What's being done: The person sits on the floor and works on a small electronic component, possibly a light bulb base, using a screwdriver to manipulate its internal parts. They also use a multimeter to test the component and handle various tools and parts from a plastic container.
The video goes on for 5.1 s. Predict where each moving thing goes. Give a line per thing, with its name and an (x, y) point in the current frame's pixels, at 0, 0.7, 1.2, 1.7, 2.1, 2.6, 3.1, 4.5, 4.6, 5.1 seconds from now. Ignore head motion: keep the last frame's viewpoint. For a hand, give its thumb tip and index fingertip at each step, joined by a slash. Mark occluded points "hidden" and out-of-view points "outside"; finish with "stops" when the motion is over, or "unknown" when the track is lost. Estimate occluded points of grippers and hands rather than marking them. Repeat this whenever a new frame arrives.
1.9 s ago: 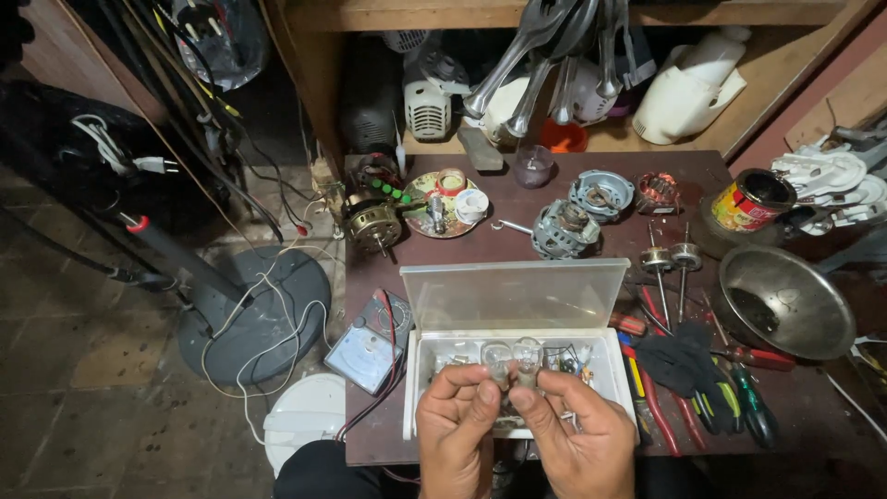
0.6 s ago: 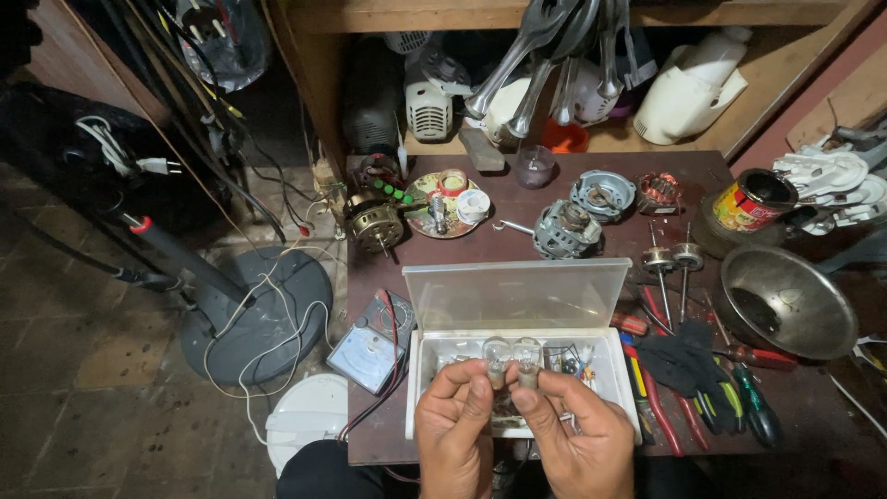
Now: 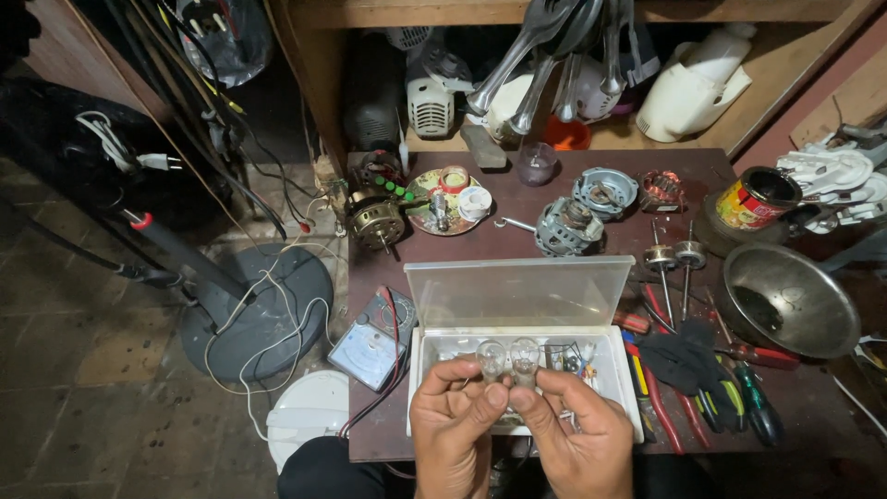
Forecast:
small clear light bulb with brass base: (492, 359) (492, 361) (491, 359) (450, 367) (450, 365) (469, 375) (479, 369) (425, 388) (423, 386) (420, 364)
small clear light bulb with silver base: (524, 359) (522, 360) (522, 359) (485, 374) (491, 376) (499, 375) (502, 373) (456, 376) stops
left hand: (503, 393)/(477, 371) (500, 392)/(472, 374) (501, 393)/(472, 373) (450, 382)/(433, 370) (455, 388)/(428, 370) (468, 401)/(465, 370) (473, 397)/(467, 375) (430, 404)/(425, 332) (424, 393)/(425, 330) (421, 382)/(422, 342)
right hand: (518, 398)/(526, 384) (519, 398)/(528, 386) (519, 396)/(531, 385) (479, 410)/(489, 396) (479, 411)/(497, 412) (489, 411)/(489, 403) (495, 401)/(494, 395) (467, 396)/(485, 398) (463, 394)/(473, 392) (460, 388)/(481, 389)

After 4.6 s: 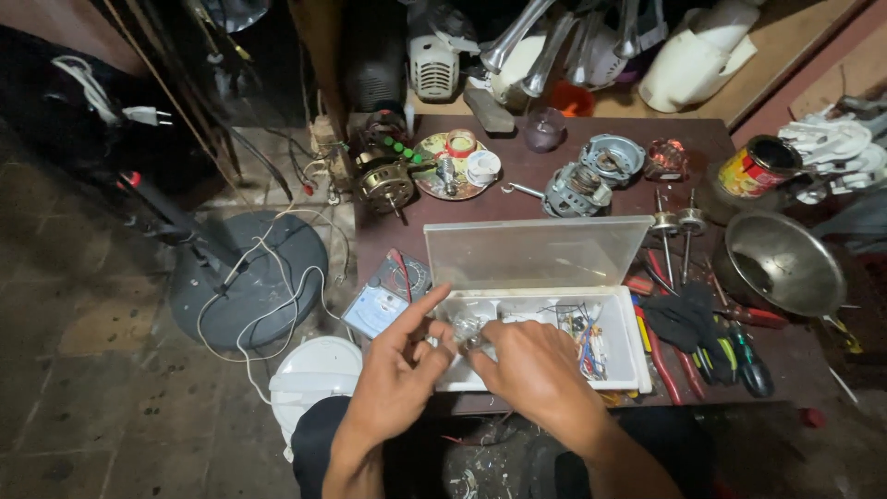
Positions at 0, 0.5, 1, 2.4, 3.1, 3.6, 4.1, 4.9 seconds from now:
small clear light bulb with brass base: (446, 341) (442, 321) (451, 329) (462, 350) (459, 350) (459, 350) (460, 348) (462, 356)
small red and white packet: hidden hidden hidden (631, 354) (602, 377) (602, 383) (632, 371) hidden
left hand: (448, 348)/(447, 287) (444, 338)/(443, 299) (460, 339)/(430, 320) (471, 360)/(452, 337) (470, 361)/(449, 337) (469, 360)/(451, 337) (468, 357)/(448, 336) (471, 365)/(450, 350)
right hand: (479, 351)/(488, 349) (476, 345)/(496, 347) (657, 345)/(649, 348) (626, 371)/(641, 338) (599, 399)/(624, 370) (599, 401)/(632, 382) (618, 379)/(648, 359) (587, 257)/(574, 238)

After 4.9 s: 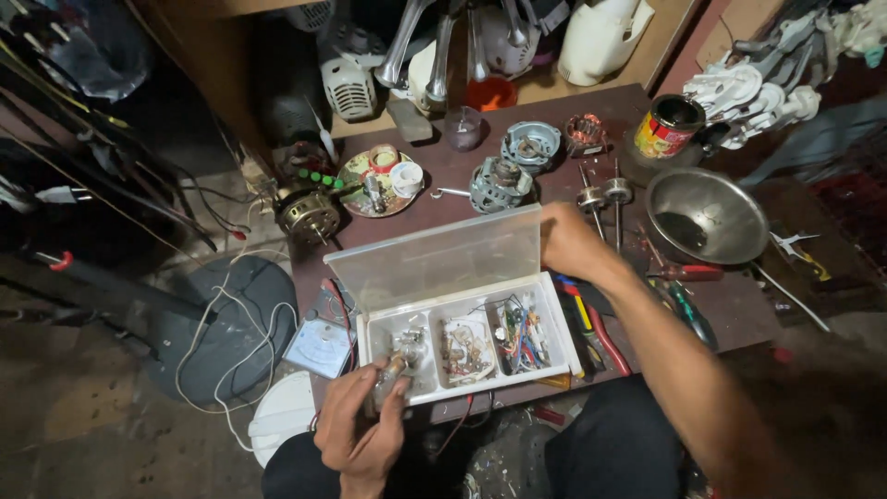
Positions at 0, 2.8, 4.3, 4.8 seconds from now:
small clear light bulb with brass base: (388, 377) (327, 410) hidden hidden
plastic bottle with red cap: hidden (874, 338) outside (809, 375)
left hand: (401, 383)/(372, 373) (341, 410)/(342, 406) unknown
right hand: (511, 250)/(496, 234) (809, 341)/outside (856, 256)/outside (758, 375)/(860, 406)

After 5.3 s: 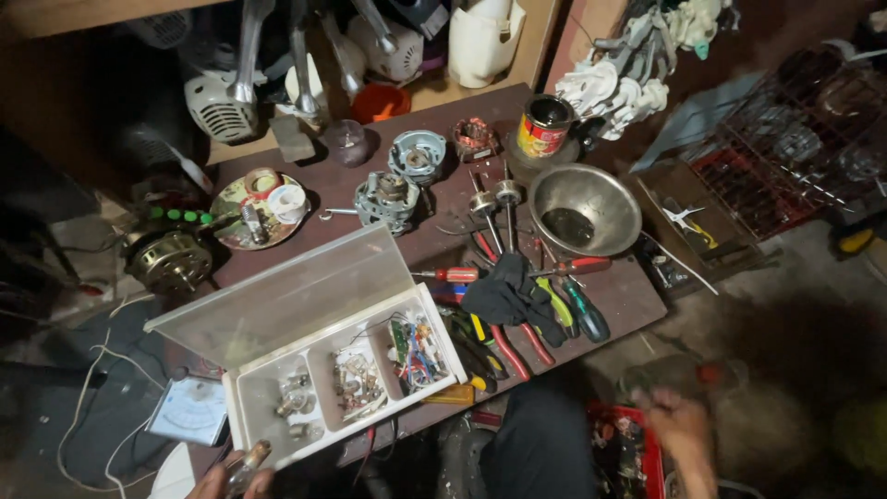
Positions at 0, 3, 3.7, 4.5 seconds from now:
small clear light bulb with brass base: (248, 467) hidden (266, 415) (264, 423)
red toothbrush: hidden (647, 221) (365, 411) (361, 405)
right hand: (638, 394)/(650, 397) (650, 238)/(643, 236) (381, 432)/(367, 410) (373, 424)/(357, 410)

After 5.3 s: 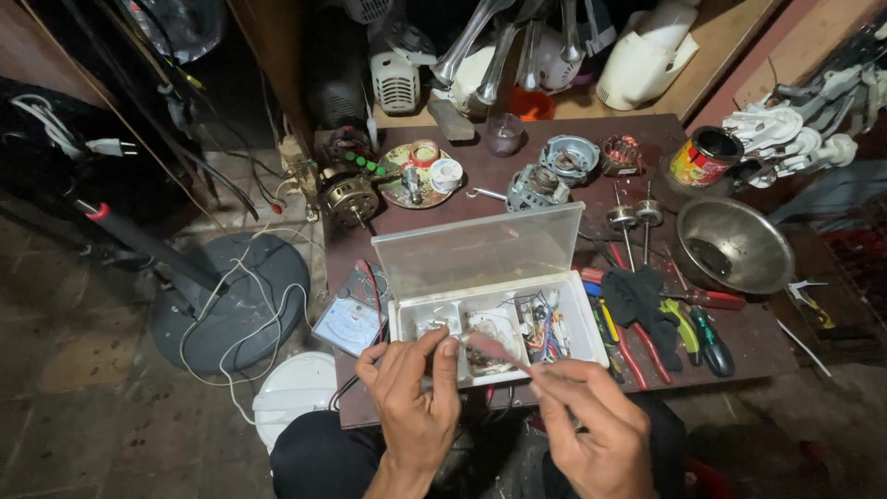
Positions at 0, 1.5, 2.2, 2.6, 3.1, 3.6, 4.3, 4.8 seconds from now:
small clear light bulb with brass base: (450, 344) (441, 348) (444, 354) (450, 350) (452, 343) (452, 343) (350, 324) (274, 330)
red toothbrush: (532, 371) (531, 368) (545, 369) (539, 369) (530, 359) (534, 357) (581, 331) (489, 334)
left hand: (453, 345)/(450, 337) (425, 352)/(437, 331) (430, 351)/(449, 336) (438, 350)/(449, 333) (449, 356)/(441, 346) (428, 371)/(443, 355) (347, 336)/(331, 319) (279, 338)/(259, 328)
right hand: (542, 384)/(535, 372) (536, 388)/(529, 372) (552, 381)/(552, 367) (549, 382)/(549, 371) (540, 384)/(534, 368) (545, 376)/(536, 360) (593, 354)/(593, 337) (514, 356)/(499, 326)

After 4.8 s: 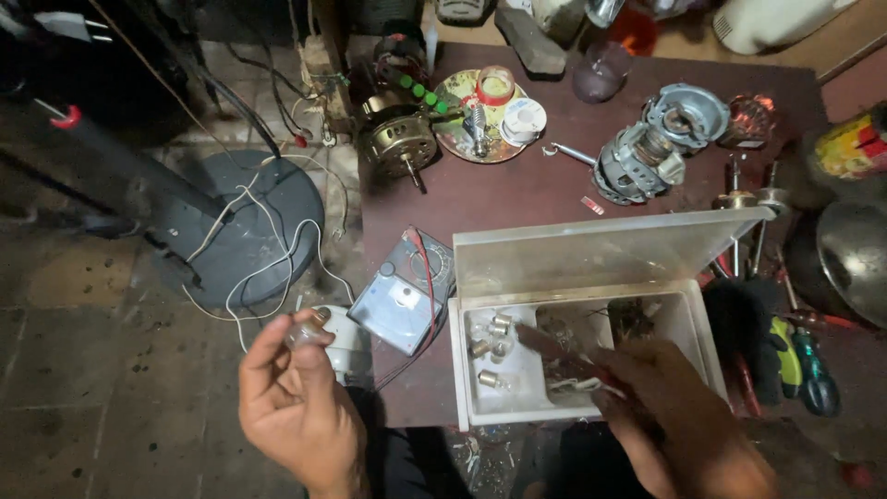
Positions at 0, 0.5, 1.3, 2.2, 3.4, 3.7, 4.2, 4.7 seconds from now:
small clear light bulb with brass base: (306, 330) (292, 325) (334, 318) (358, 335) (553, 358) (582, 359) (593, 343) (609, 342)
red toothbrush: (593, 374) outside outside outside outside outside outside (761, 435)
left hand: (314, 345)/(285, 323) (297, 338)/(266, 322) (341, 338)/(311, 314) (373, 352)/(348, 326) (583, 386)/(542, 348) (608, 384)/(564, 343) (616, 372)/(574, 326) (632, 371)/(592, 335)
right hand: (612, 396)/(594, 352) outside (568, 410)/(570, 397) (515, 391)/(520, 371) outside (886, 307)/(878, 308) outside (743, 436)/(721, 400)

